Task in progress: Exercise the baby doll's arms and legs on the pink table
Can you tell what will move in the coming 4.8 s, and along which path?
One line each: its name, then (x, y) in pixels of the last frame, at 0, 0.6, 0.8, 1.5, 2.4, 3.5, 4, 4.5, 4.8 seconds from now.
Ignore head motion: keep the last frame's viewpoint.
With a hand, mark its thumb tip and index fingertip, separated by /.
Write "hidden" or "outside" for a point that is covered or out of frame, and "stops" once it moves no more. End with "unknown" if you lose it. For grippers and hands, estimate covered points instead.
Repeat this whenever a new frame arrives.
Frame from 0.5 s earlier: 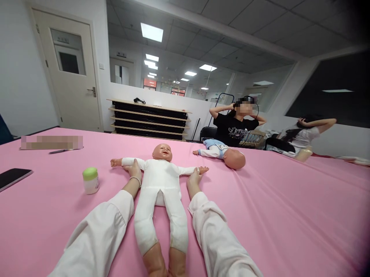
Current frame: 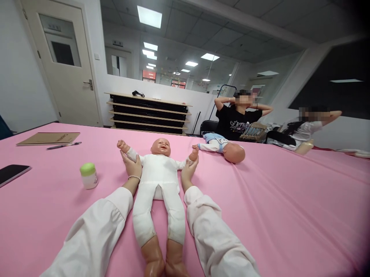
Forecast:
left hand: (139, 155)/(120, 150) (144, 160)/(148, 148) (145, 160)/(153, 151) (135, 157)/(119, 154) (135, 156)/(120, 152) (146, 158)/(149, 148) (145, 157)/(141, 145) (132, 155)/(120, 149) (144, 159)/(148, 148)
right hand: (189, 160)/(197, 155) (173, 162)/(170, 153) (171, 162)/(166, 155) (190, 161)/(196, 161) (188, 160)/(193, 156) (170, 162)/(167, 153) (176, 159)/(178, 151) (192, 160)/(199, 156) (174, 160)/(170, 155)

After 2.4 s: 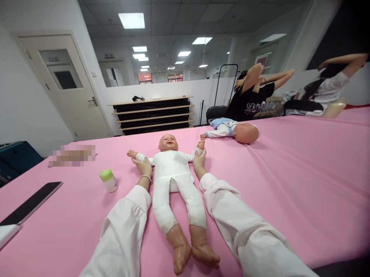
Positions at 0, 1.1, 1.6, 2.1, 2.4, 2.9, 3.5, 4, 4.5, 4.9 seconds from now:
left hand: (145, 157)/(132, 156) (156, 157)/(156, 146) (155, 156)/(149, 145) (142, 156)/(130, 153) (154, 158)/(156, 147) (150, 157)/(140, 148) (152, 156)/(146, 146) (155, 159)/(160, 149) (141, 159)/(128, 158) (149, 155)/(139, 146)
right hand: (197, 150)/(202, 145) (180, 156)/(175, 148) (185, 151)/(185, 143) (201, 150)/(207, 144) (183, 153)/(178, 149) (198, 151)/(204, 144) (185, 151)/(185, 145) (180, 154)/(176, 150) (207, 153)/(212, 149) (191, 151)/(191, 143)

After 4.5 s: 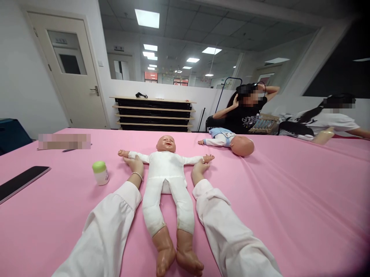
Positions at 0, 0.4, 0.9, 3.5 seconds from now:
left hand: (136, 155)/(123, 153) (146, 152)/(136, 142) (151, 155)/(155, 145) unknown
right hand: (202, 159)/(208, 156) (187, 155)/(189, 147) (179, 155)/(178, 149) unknown

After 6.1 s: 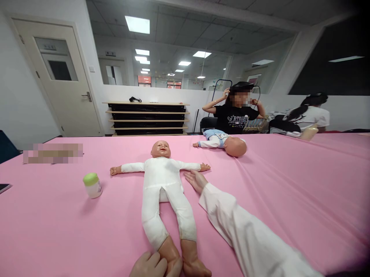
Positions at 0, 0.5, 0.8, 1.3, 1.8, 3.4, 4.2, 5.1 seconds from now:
right hand: (190, 171)/(187, 169) (201, 159)/(199, 153) (200, 159)/(198, 154) (170, 154)/(169, 146) (165, 161)/(165, 154) (197, 149)/(200, 146) (186, 153)/(185, 150) (196, 159)/(205, 155)

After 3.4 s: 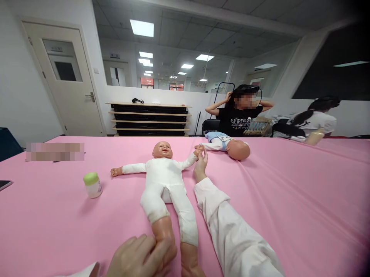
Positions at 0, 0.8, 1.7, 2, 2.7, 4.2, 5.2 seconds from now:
left hand: (163, 252)/(169, 243) (149, 226)/(153, 213) (167, 266)/(169, 255) (146, 203)/(146, 189) (148, 208)/(147, 195) (149, 195)/(151, 184) outside/(168, 259)
right hand: (200, 151)/(203, 148) (189, 154)/(187, 151) (199, 161)/(208, 157) (177, 155)/(176, 143) (186, 153)/(185, 148) (170, 162)/(166, 159) (199, 157)/(200, 155)

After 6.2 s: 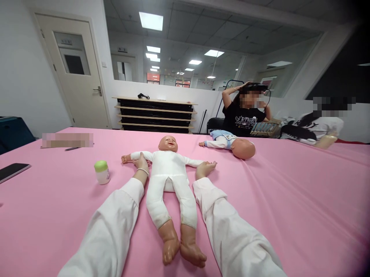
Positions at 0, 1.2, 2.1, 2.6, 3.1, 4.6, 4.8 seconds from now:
left hand: (141, 153)/(140, 154) (153, 155)/(150, 143) (153, 156)/(151, 144) (149, 156)/(134, 152) (148, 154)/(133, 149) stops

